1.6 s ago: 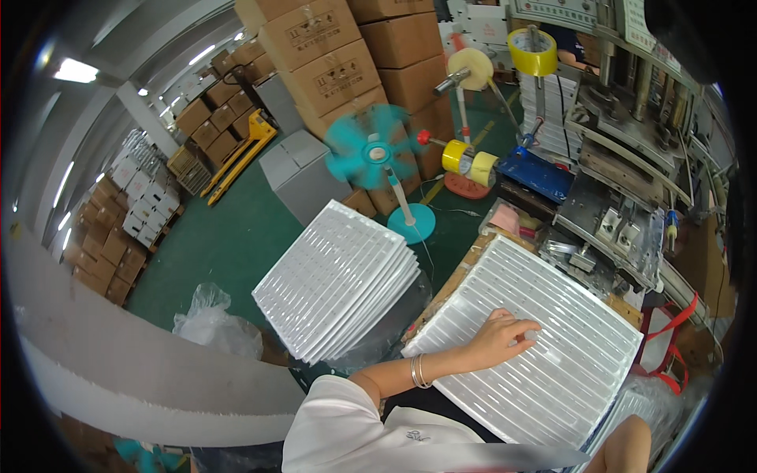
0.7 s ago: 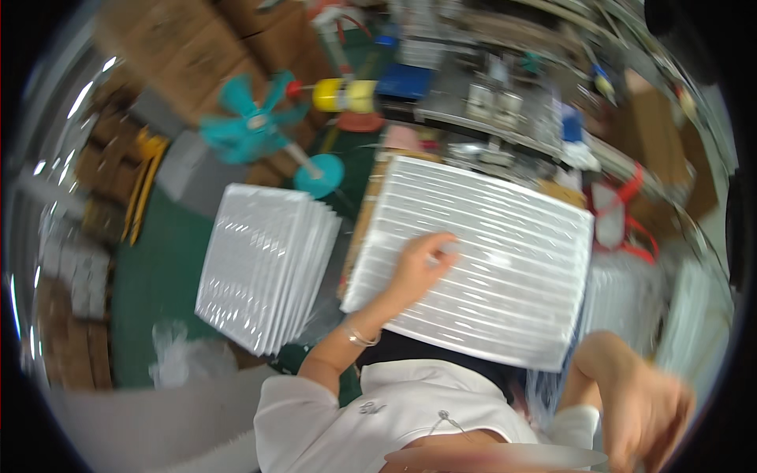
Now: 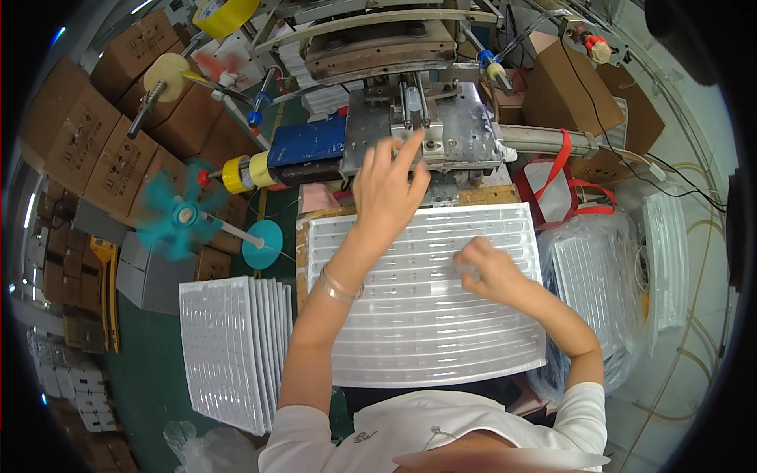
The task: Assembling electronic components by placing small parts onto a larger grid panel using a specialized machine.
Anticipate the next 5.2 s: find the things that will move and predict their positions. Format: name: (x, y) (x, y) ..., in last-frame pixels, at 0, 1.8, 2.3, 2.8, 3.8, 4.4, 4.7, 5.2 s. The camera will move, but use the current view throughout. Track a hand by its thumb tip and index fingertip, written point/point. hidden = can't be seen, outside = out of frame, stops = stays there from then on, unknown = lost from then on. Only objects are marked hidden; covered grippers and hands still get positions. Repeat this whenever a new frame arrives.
small clear plastic tube: (413, 101) (413, 101) (413, 101) (413, 101) (449, 276) hidden hidden hidden
small clear plastic tube: hidden hidden hidden (471, 281) (414, 100) stops
small clear plastic tube: hidden hidden hidden hidden hidden (532, 237) (536, 200) (468, 160)

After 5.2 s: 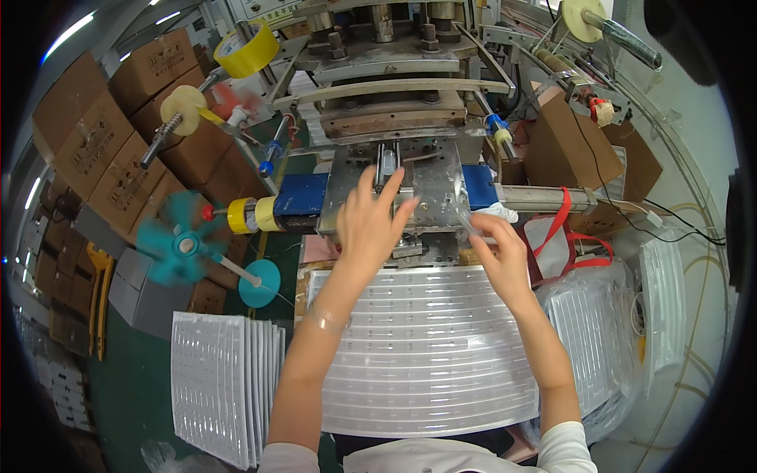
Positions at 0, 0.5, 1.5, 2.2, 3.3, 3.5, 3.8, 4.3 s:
small clear plastic tube: (388, 162) (411, 284) hidden hidden hidden hidden hidden hidden
small clear plastic tube: (470, 225) (419, 159) hidden (385, 167) hidden hidden hidden hidden
small clear plastic tube: hidden hidden (583, 273) (518, 238) hidden hidden hidden hidden
left hand: (409, 206)/(397, 181) (415, 293)/(413, 275) (497, 335)/(505, 324) (416, 253)/(414, 223) (515, 340)/(519, 329) (496, 363)/(494, 349) (425, 446)/(428, 432) (360, 267)/(353, 246)
right hand: (471, 238)/(474, 220) (418, 173)/(418, 156) (579, 278)/(583, 265) (519, 252)/(518, 233) (548, 261)/(548, 247) (503, 288)/(502, 274) (342, 353)/(329, 347) (420, 296)/(424, 276)

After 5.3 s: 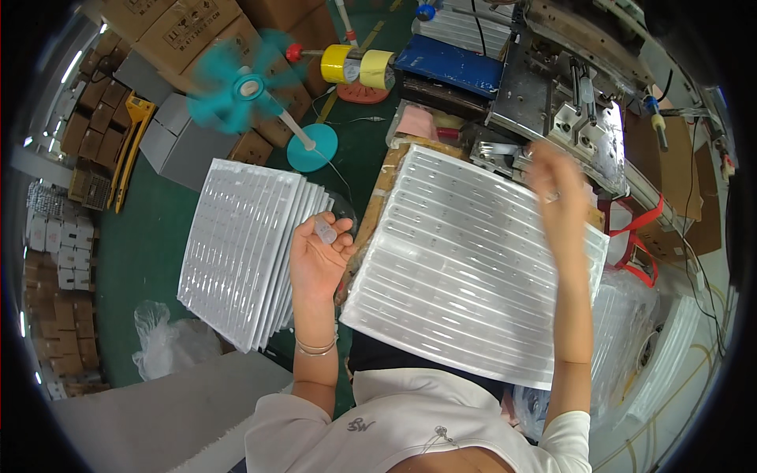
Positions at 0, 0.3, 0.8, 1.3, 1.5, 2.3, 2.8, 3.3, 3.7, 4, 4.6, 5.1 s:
small clear plastic tube: (325, 232) (312, 252) (386, 234) hidden hidden hidden hidden hidden hidden hidden hidden hidden
small clear plastic tube: (585, 92) (585, 92) (585, 92) (585, 92) (595, 74) (479, 194) (418, 248) hidden hidden hidden hidden hidden
small clear plastic tube: hidden hidden (552, 227) (635, 164) (642, 122) (618, 87) (618, 87) (618, 87) (618, 87) (618, 87) (476, 124) (374, 202)
small clear plastic tube: hidden hidden hidden hidden hidden hidden hidden hidden (607, 225) (621, 204) (611, 92) (614, 89)
left hand: (306, 222)/(327, 222) (290, 245)/(299, 238) (411, 236)/(413, 221) (565, 116)/(555, 87) (575, 109)/(570, 87) (388, 245)/(396, 237) (403, 251)/(407, 235) (402, 261)/(408, 247) (450, 224)/(458, 206) (516, 167)/(523, 136) (437, 138)/(434, 130) (374, 203)/(369, 205)
right hand: (525, 174)/(531, 151) (388, 260)/(375, 248) (508, 207)/(513, 190) (592, 180)/(600, 162) (598, 135)/(608, 121) (450, 258)/(438, 240) (436, 268)/(422, 249) (484, 264)/(478, 248) (553, 209)/(561, 191) (575, 209)/(583, 192) (575, 104)/(578, 89) (504, 241)/(503, 221)

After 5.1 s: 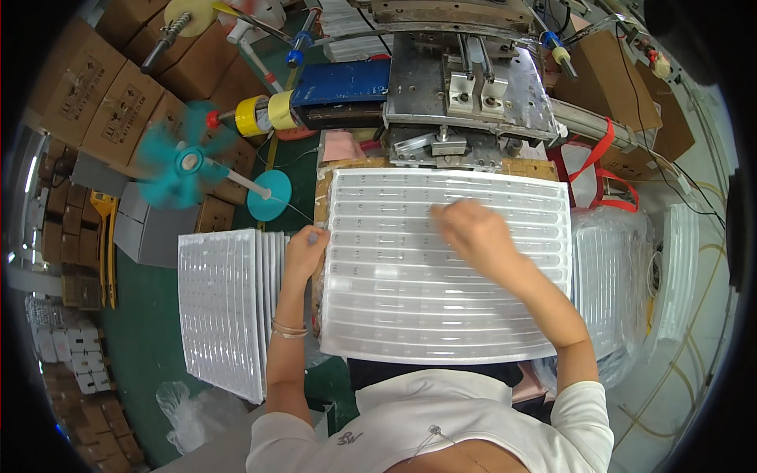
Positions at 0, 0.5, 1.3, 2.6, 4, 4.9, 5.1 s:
small clear plastic tube: (313, 236) (294, 236) hidden hidden hidden hidden hidden
small clear plastic tube: (475, 53) (475, 53) (475, 53) (412, 279) hidden hidden hidden
small clear plastic tube: hidden (427, 245) (528, 111) (476, 65) (396, 178) (352, 264) (359, 265)
small clear plastic tube: hidden hidden hidden (460, 235) (475, 58) hidden hidden
left hand: (324, 234)/(321, 238) (310, 223)/(308, 222) (464, 79)/(449, 51) (416, 281)/(413, 257) (401, 188)/(398, 165) (335, 247)/(352, 245) (345, 242)/(354, 236)
right hand: (445, 231)/(436, 212) (429, 258)/(418, 241) (522, 122)/(523, 104) (452, 246)/(449, 229) (470, 64)/(476, 47) (454, 264)/(437, 254) (459, 268)/(446, 262)

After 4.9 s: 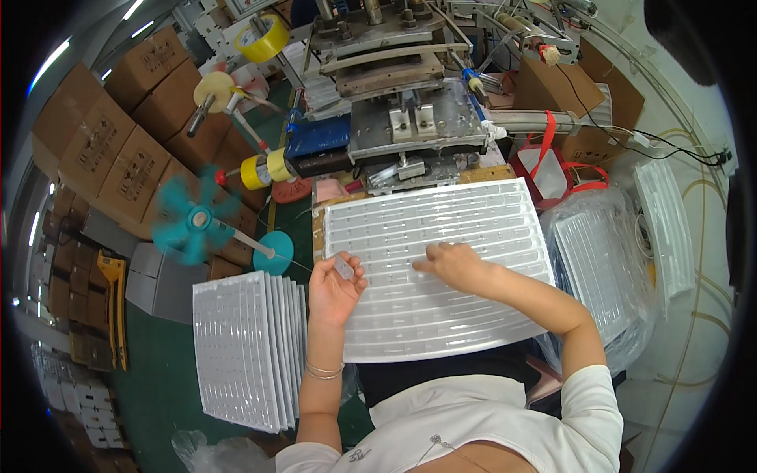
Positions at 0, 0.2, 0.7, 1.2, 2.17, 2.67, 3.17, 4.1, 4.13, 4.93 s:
small clear plastic tube: (344, 268) (351, 271) (363, 245) (375, 218) hidden hidden hidden hidden hidden hidden
small clear plastic tube: hidden hidden (381, 94) (396, 209) (377, 258) hidden hidden hidden hidden hidden
small clear plastic tube: hidden (430, 270) (462, 151) (415, 92) hidden hidden (415, 118) (439, 267) (439, 267) hidden
small clear plastic tube: hidden hidden hidden hidden (449, 269) (468, 176) (426, 103) (414, 101) stops
small clear plastic tube: hidden hidden hidden hidden hidden hidden hidden (467, 256) (472, 245) (499, 170)
left hand: (329, 259)/(343, 255) (338, 256)/(344, 250) (401, 117)/(390, 102) (399, 214)/(397, 196) (373, 253)/(373, 237) (371, 199)/(376, 177) (402, 142)/(411, 123) (422, 286)/(426, 276) (429, 285)/(433, 274) (460, 290)/(457, 278)
right hand: (436, 267)/(419, 261) (443, 272)/(430, 269) (469, 157)/(470, 150) (416, 98)/(417, 89) (461, 274)/(448, 270) (470, 177)/(473, 170) (429, 108)/(428, 92) (478, 268)/(464, 260) (480, 258)/(467, 248) (504, 181)/(499, 165)

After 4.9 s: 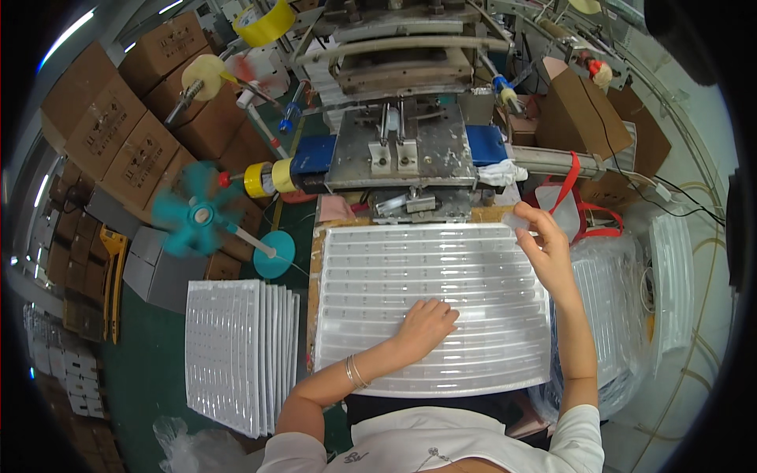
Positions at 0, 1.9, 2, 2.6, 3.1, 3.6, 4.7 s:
small clear plastic tube: (515, 221) hidden hidden (419, 123) (440, 283) (477, 303) (458, 312)
small clear plastic tube: hidden (508, 236) (509, 217) (453, 128) (434, 118) stops
left hand: (454, 332)/(453, 320) (440, 312)/(443, 305) (427, 291)/(430, 281) (429, 151)/(423, 133) (439, 294)/(445, 273) (467, 316)/(473, 310) (438, 325)/(453, 316)
right hand: (518, 234)/(516, 215) (505, 240)/(511, 227) (503, 228)/(503, 218) (455, 147)/(459, 130) (469, 158)/(471, 138) (511, 314)/(503, 309) (484, 322)/(473, 309)

